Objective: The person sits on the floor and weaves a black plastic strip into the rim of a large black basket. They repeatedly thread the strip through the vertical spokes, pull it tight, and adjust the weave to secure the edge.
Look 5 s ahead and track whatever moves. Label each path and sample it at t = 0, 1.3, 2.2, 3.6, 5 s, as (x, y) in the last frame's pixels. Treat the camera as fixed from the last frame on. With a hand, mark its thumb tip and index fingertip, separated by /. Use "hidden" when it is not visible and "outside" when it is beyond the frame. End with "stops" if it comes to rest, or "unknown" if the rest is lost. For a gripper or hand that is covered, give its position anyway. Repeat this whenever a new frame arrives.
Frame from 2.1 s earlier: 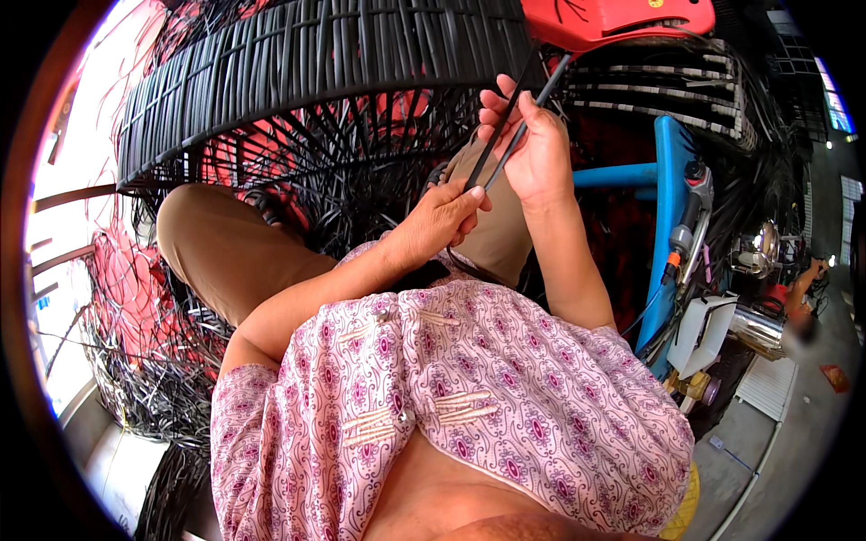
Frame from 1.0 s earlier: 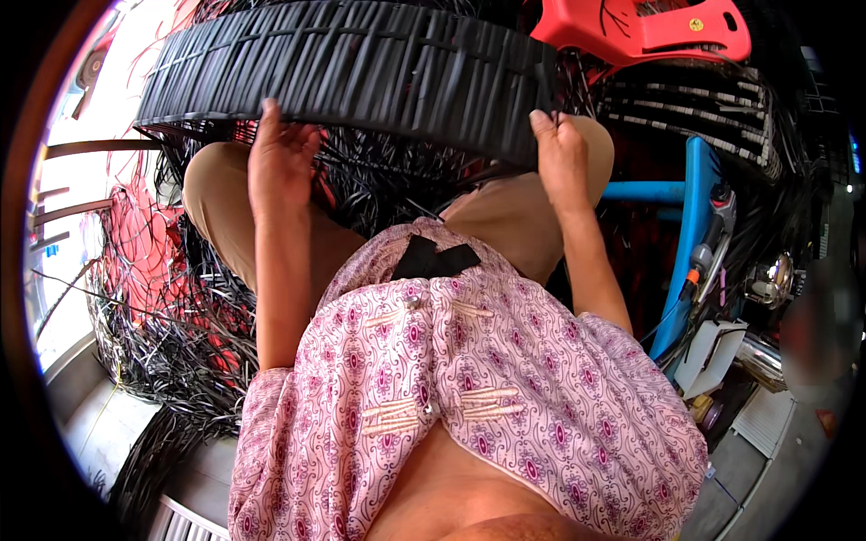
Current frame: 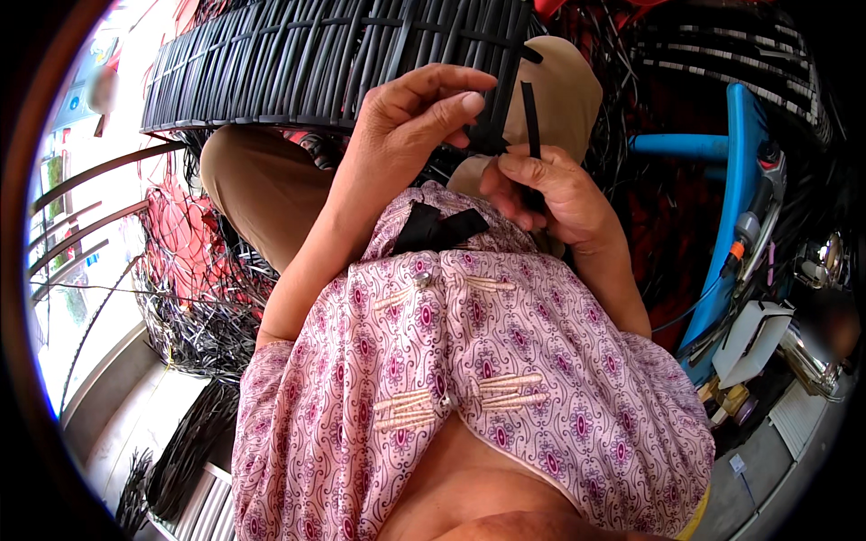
black plastic weaving strip: (533, 142) (490, 171) (557, 127) (512, 76) (479, 64)
left hand: (477, 103)/(484, 84) (440, 144)/(441, 139) (457, 36)/(451, 46) (507, 49)/(506, 52) (465, 62)/(464, 59)
right hand: (507, 151)/(487, 186) (525, 188)/(527, 172) (620, 196)/(602, 181) (521, 74)/(509, 76) (496, 58)/(501, 59)

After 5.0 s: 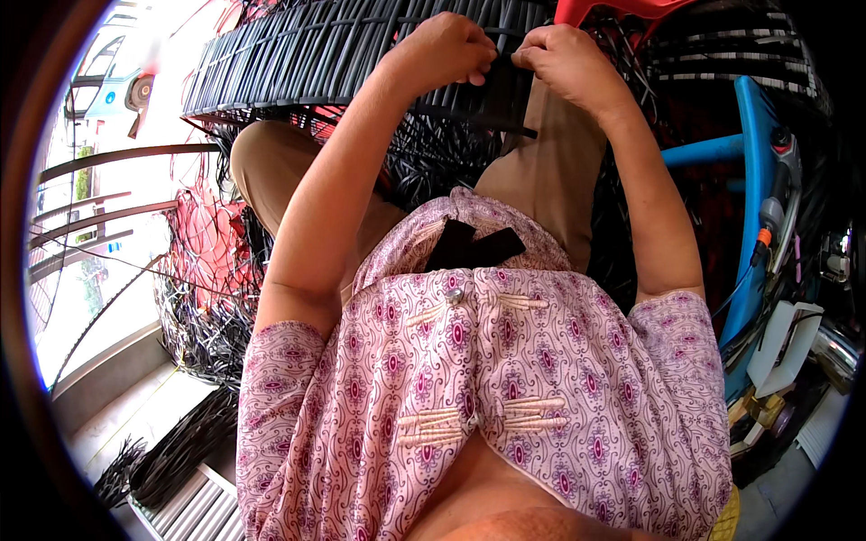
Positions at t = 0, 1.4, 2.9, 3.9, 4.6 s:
black plastic weaving strip: (505, 60) (491, 31) (500, 64) (500, 62) (492, 63)
left hand: (491, 56)/(490, 57) (443, 40)/(436, 51) (452, 49)/(447, 53) (455, 48)/(446, 46) (448, 40)/(444, 52)
right hand: (519, 53)/(524, 57) (478, 1)/(473, 4) (465, 22)/(472, 30) (466, 32)/(472, 37) (462, 40)/(469, 41)

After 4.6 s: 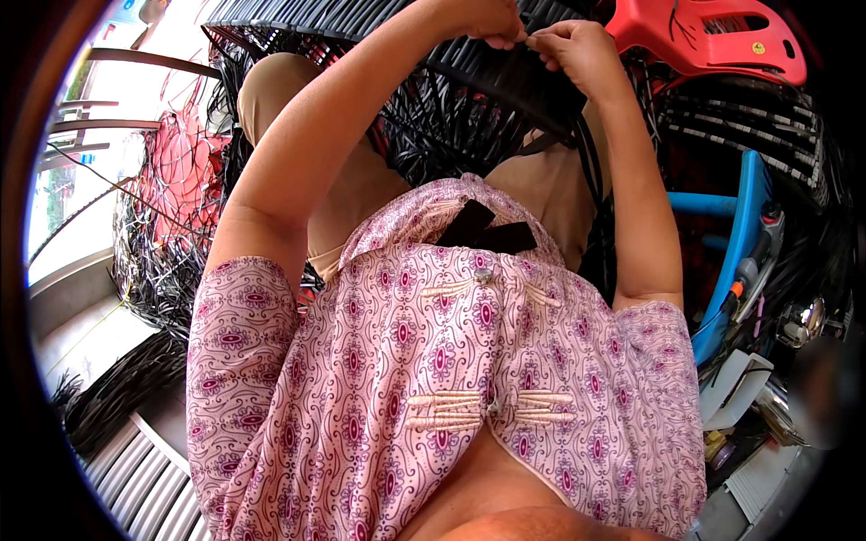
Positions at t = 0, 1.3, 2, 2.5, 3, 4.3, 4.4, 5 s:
black plastic weaving strip: (548, 70) (500, 24) (517, 16) (504, 12) (494, 24) (464, 6) (461, 7) outside
left hand: (514, 35)/(505, 45) outside (485, 26)/(475, 25) (480, 27)/(475, 23) (481, 27)/(477, 24) outside outside (445, 22)/(429, 13)
right hand: (530, 40)/(533, 43) outside outside (520, 9)/(514, 20) (501, 29)/(509, 34) outside outside outside

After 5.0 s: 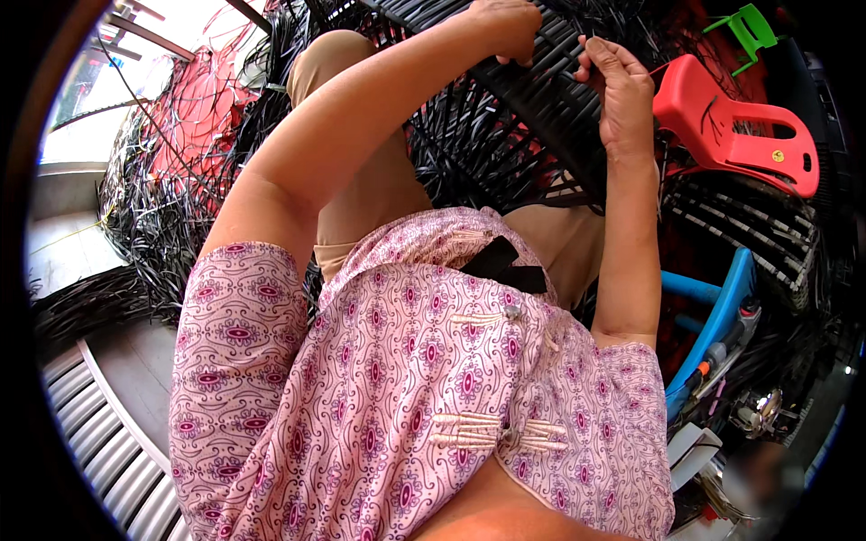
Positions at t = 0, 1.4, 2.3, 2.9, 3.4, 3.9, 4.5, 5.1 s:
black plastic weaving strip: (566, 47) (525, 52) (531, 15) (532, 18) (509, 30) (501, 30) (497, 16) (496, 17)
left hand: (521, 60)/(510, 46) (512, 43)/(511, 48) outside (498, 31)/(480, 28) (497, 25)/(485, 31) (470, 34)/(469, 32) (457, 13)/(458, 8) outside
right hand: (592, 40)/(581, 39) (530, 52)/(540, 60) outside/(528, 5) (552, 10)/(542, 14) (512, 24)/(518, 33) (499, 27)/(509, 34) (495, 20)/(511, 16) outside

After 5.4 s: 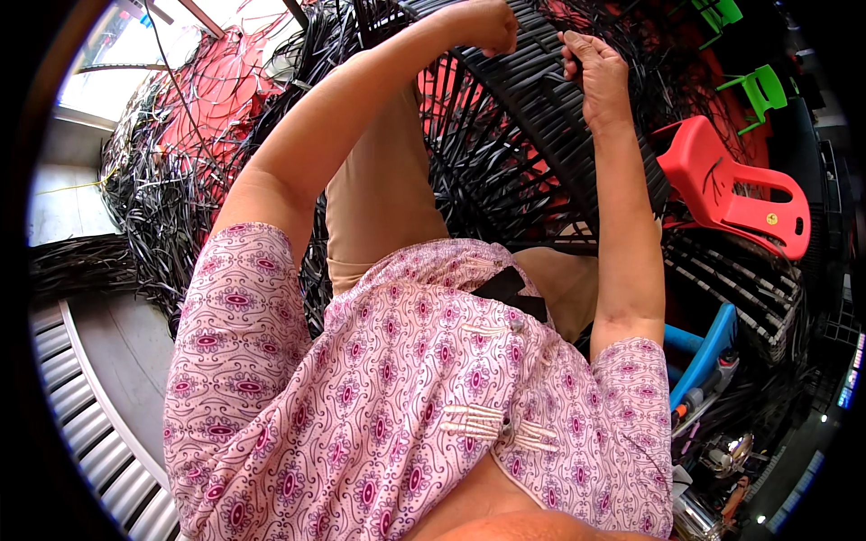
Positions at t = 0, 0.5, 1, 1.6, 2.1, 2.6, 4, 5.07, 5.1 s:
black plastic weaving strip: (547, 41) (552, 45) (541, 50) (527, 56) (520, 42) (522, 37) (512, 37) (486, 18) (481, 16)
left hand: (507, 45)/(502, 49) (521, 58)/(509, 50) (512, 51)/(498, 52) (515, 54)/(511, 56) (501, 30)/(498, 35) outside (479, 40)/(478, 37) (451, 5)/(449, 0) (449, 1)/outside
right hand: (569, 33)/(560, 36) (564, 41)/(557, 46) (551, 47)/(551, 58) (522, 55)/(530, 64) (519, 42)/(532, 55) outside (517, 31)/(519, 39) (493, 30)/(512, 16) (491, 27)/(509, 13)

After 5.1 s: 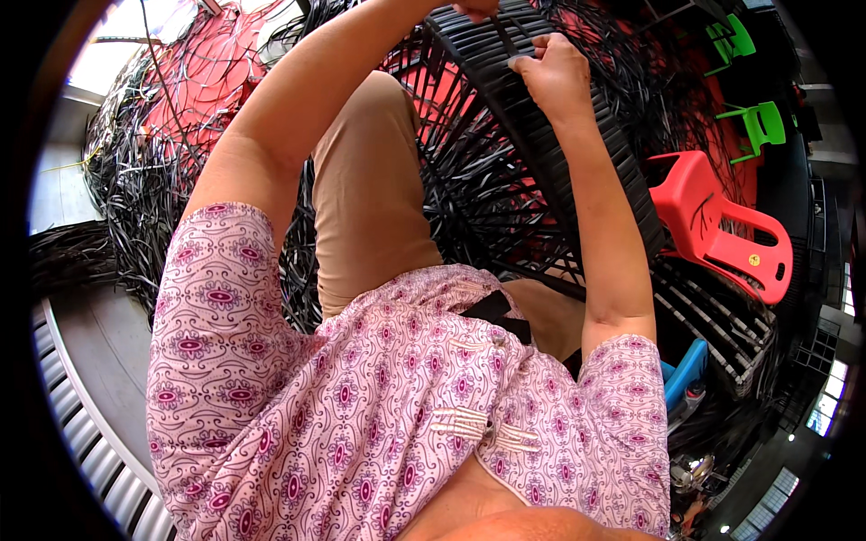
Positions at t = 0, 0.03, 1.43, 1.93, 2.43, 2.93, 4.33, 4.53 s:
black plastic weaving strip: (505, 37) (500, 34) (522, 20) (518, 19) (521, 21) (525, 23) (506, 29) (507, 37)
left hand: (466, 14)/(464, 8) (465, 9)/(462, 4) (492, 43)/(484, 42) (493, 44)/(477, 41) (494, 43)/(476, 36) (491, 40)/(479, 36) (478, 40)/(479, 35) (498, 37)/(486, 39)
right hand: (514, 57)/(535, 41) (512, 53)/(532, 38) (528, 18)/(522, 19) (527, 16)/(521, 17) (530, 17)/(522, 16) (532, 18)/(525, 17) (506, 30)/(510, 30) (504, 39)/(512, 41)

